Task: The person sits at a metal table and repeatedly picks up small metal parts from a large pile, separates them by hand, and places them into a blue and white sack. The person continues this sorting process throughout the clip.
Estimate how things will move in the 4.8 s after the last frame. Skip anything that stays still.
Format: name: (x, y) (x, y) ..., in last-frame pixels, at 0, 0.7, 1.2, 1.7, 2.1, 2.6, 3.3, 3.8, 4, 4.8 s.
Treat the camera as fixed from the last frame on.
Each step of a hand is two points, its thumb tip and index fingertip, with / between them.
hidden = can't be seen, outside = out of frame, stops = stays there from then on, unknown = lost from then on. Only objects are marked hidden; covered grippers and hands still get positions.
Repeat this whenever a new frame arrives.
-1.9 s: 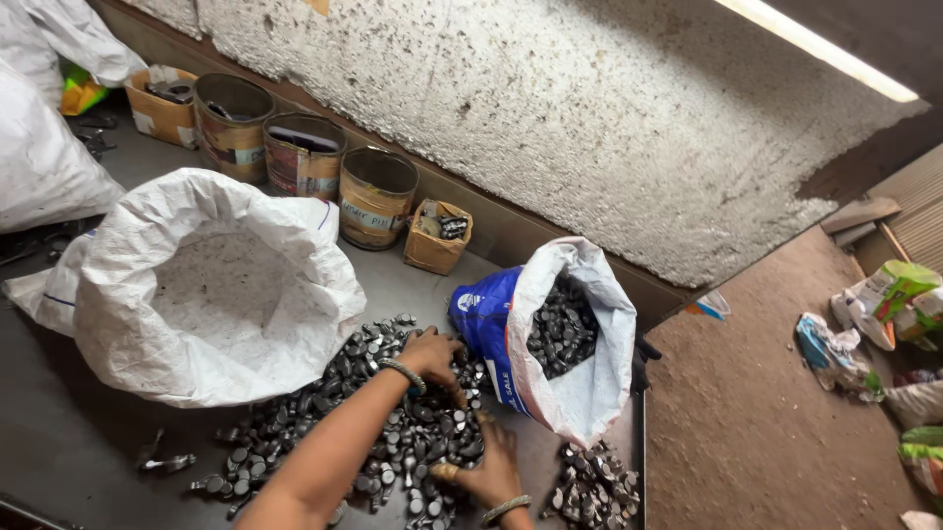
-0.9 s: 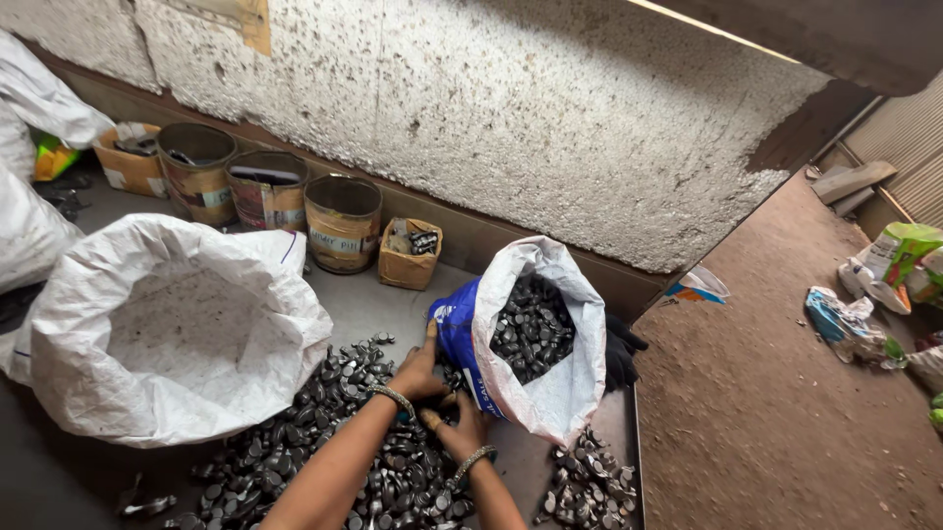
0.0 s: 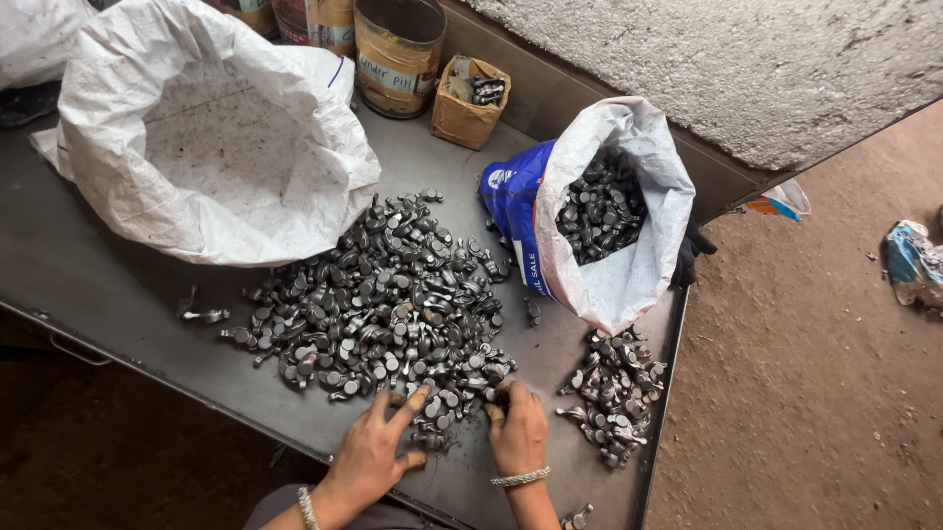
small metal part: (498, 395) (498, 444) (479, 431) (475, 425) (474, 423) (447, 419) hidden hidden hidden hidden
small metal part: hidden hidden hidden hidden hidden hidden (472, 441) (483, 428) (487, 428) (500, 426)
left hand: (426, 460)/(431, 378) (453, 426)/(450, 370) (466, 429)/(471, 416) (463, 415)/(466, 413) (463, 408)/(468, 404) (453, 394)/(455, 401) (439, 411)/(429, 388) (454, 427)/(438, 411) (474, 458)/(475, 448) outside
right hand: (491, 408)/(505, 390) (512, 448)/(519, 434) (501, 440)/(508, 420) (497, 436)/(500, 415) (501, 421)/(491, 409) (483, 427)/(493, 404) (468, 448)/(498, 417) (489, 443)/(519, 408) (498, 442)/(513, 408) (495, 443)/(520, 412)

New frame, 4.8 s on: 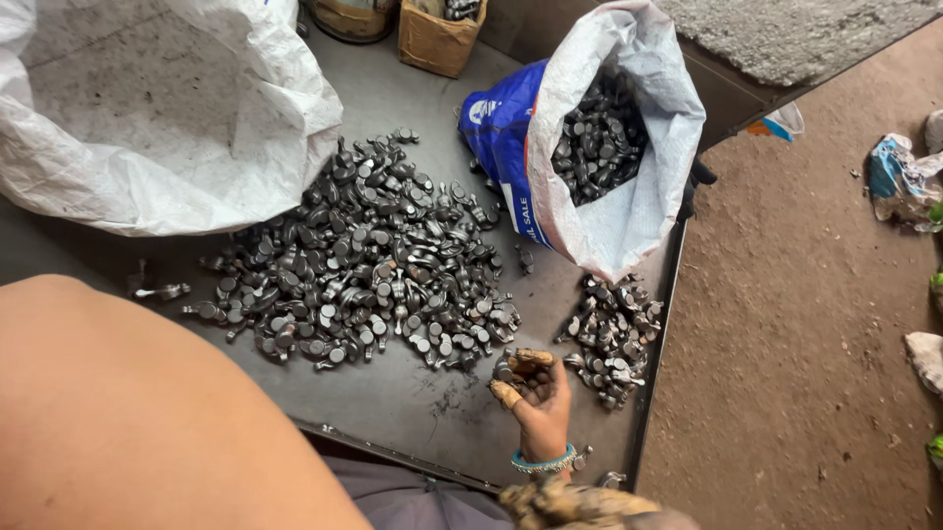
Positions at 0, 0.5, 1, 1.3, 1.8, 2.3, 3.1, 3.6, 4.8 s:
small metal part: hidden hidden (520, 272) (524, 327) (486, 367) (480, 379) (479, 376) hidden hidden
left hand: (493, 506)/(494, 494) (426, 412)/(421, 392) (460, 365)/(461, 306) (464, 348)/(461, 300) (477, 375)/(467, 352) (474, 363)/(482, 368) (475, 378)/(466, 368) (481, 120)/(447, 119) (477, 377)/(469, 360)
right hand: (500, 390)/(524, 357) (620, 306)/(637, 291) (509, 275)/(521, 256) (551, 325)/(537, 314) (509, 368)/(504, 353) (506, 372)/(497, 366) (492, 364)/(489, 358) (484, 310)/(496, 288) (502, 374)/(503, 358)

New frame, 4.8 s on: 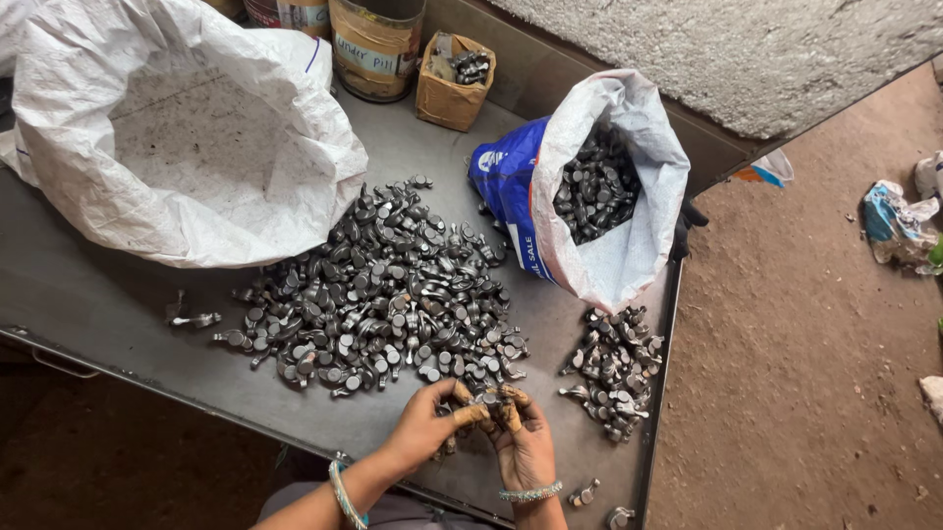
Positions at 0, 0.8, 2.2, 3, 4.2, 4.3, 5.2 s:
handful of small metal parts: (449, 417) (457, 437) (447, 419) (445, 423) (458, 434) (458, 433) (443, 402)
small metal part: hidden hidden (522, 374) (554, 384) hidden hidden hidden
left hand: (486, 405)/(479, 389) (486, 396)/(498, 412) (466, 377)/(479, 388) (468, 380)/(481, 394) (483, 395)/(491, 399) (484, 393)/(492, 399) (468, 414)/(461, 366)
right hand: (510, 405)/(510, 390) (503, 403)/(492, 406) (523, 382)/(530, 360) (563, 386)/(560, 375) (511, 408)/(495, 405) (512, 409)/(496, 405) (489, 425)/(489, 402)

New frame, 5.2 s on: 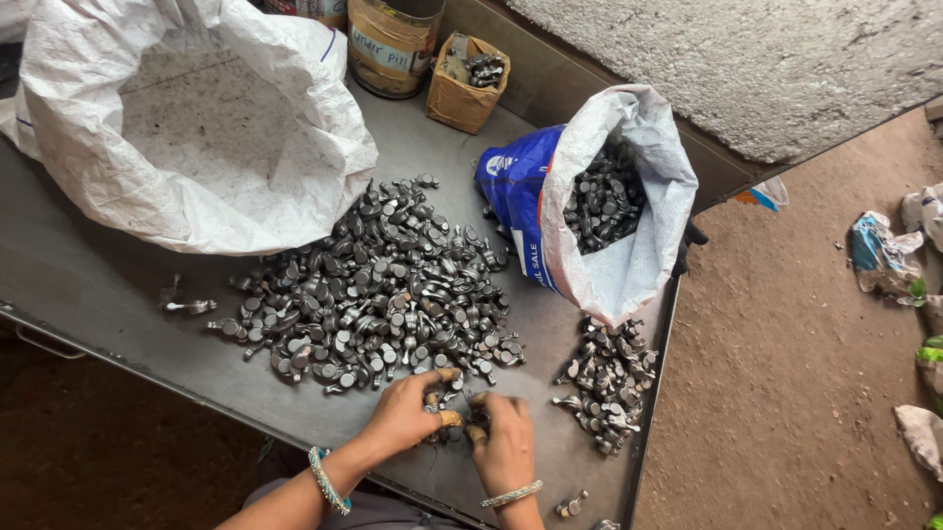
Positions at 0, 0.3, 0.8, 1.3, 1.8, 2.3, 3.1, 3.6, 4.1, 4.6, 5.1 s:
handful of small metal parts: (436, 403) (439, 414) (447, 433) (410, 393) (422, 399) (429, 423) stops
small metal part: hidden hidden hidden (461, 397) (504, 405) (503, 415) hidden hidden hidden hidden hidden
small metal part: hidden hidden hidden hidden hidden hidden (501, 367) (510, 414) (511, 424) (568, 377) hidden
left hand: (460, 417)/(456, 368) (477, 435)/(464, 401) (478, 409)/(475, 415) (433, 396)/(430, 350) (434, 405)/(439, 363) (448, 436)/(446, 405) (456, 431)/(448, 406) (448, 424)/(449, 402) (456, 430)/(450, 410) (460, 433)/(458, 418) (461, 406)/(457, 409)
right hand: (480, 429)/(482, 406) (496, 418)/(499, 402) (500, 421)/(492, 409) (469, 415)/(471, 388) (517, 420)/(507, 391) (511, 428)/(502, 403) (500, 379)/(501, 354) (522, 417)/(527, 398) (525, 431)/(522, 394) (581, 386)/(562, 365) (500, 375)/(513, 356)

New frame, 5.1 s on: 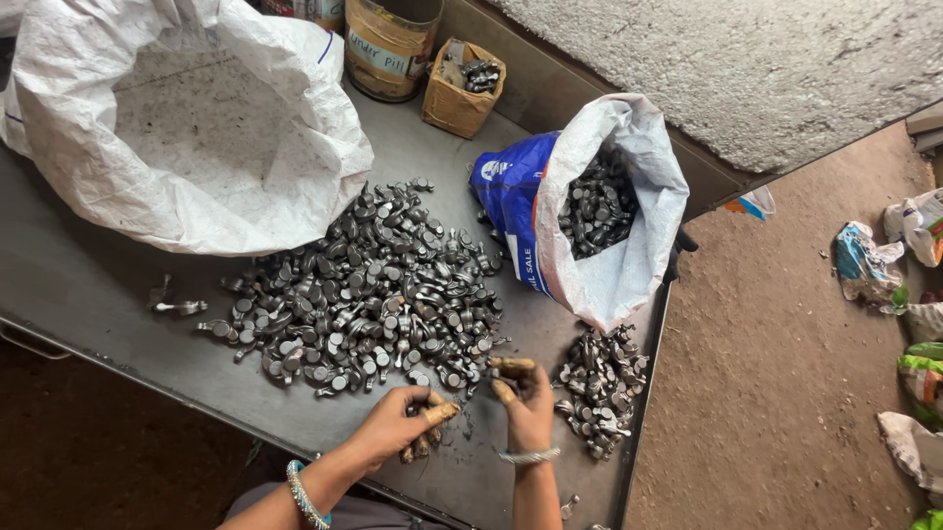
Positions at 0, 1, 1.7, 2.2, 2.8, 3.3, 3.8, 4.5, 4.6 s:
handful of small metal parts: (420, 423) (424, 420) (426, 418) (433, 428) (433, 429) (406, 400) (420, 412) (410, 402) (411, 405)
left hand: (455, 409)/(450, 412) (454, 393)/(449, 403) (459, 414)/(451, 400) (465, 413)/(456, 417) (467, 411)/(458, 413) (424, 403)/(419, 362) (443, 424)/(444, 385) (439, 411)/(432, 376) (436, 411)/(430, 373)
right hand: (493, 379)/(507, 360) (534, 383)/(543, 368) (472, 420)/(478, 405) (495, 421)/(491, 405) (494, 421)/(489, 408) (445, 403)/(474, 361) (490, 419)/(501, 406) (536, 383)/(552, 372) (468, 412)/(472, 379)

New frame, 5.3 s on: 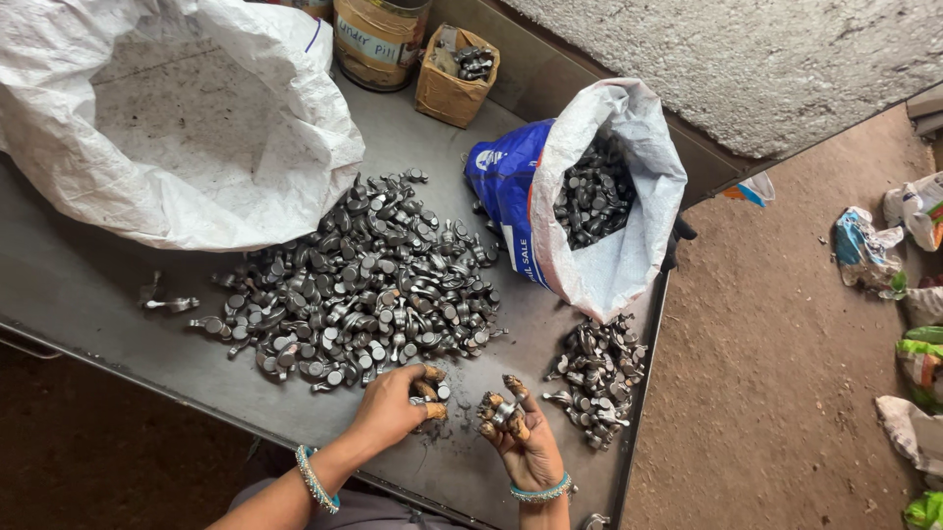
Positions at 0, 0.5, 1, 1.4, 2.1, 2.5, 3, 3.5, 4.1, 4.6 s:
handful of small metal parts: (420, 399) (419, 400) (416, 402) (422, 393) (426, 408) (413, 403) (412, 403) (426, 407) (428, 415) (430, 419)
small metal part: (504, 411) (500, 411) (522, 392) hidden hidden hidden hidden hidden hidden hidden
small metal part: hidden hidden hidden hidden hidden hidden (463, 372) (475, 394) (471, 398) (474, 402)
left hand: (438, 407)/(433, 373) (432, 407)/(429, 372) (441, 413)/(437, 380) (440, 403)/(429, 332) (447, 420)/(446, 371) (441, 411)/(431, 360) (437, 413)/(427, 361) (461, 418)/(441, 389) (459, 394)/(456, 402) (459, 400)/(463, 397)
right hand: (519, 420)/(514, 387) (511, 422)/(507, 385) (542, 398)/(540, 374) (463, 367)/(483, 325) (482, 414)/(518, 378) (563, 367)/(558, 353) (458, 375)/(464, 358) (481, 389)/(490, 378) (487, 403)/(494, 385) (488, 406)/(494, 389)

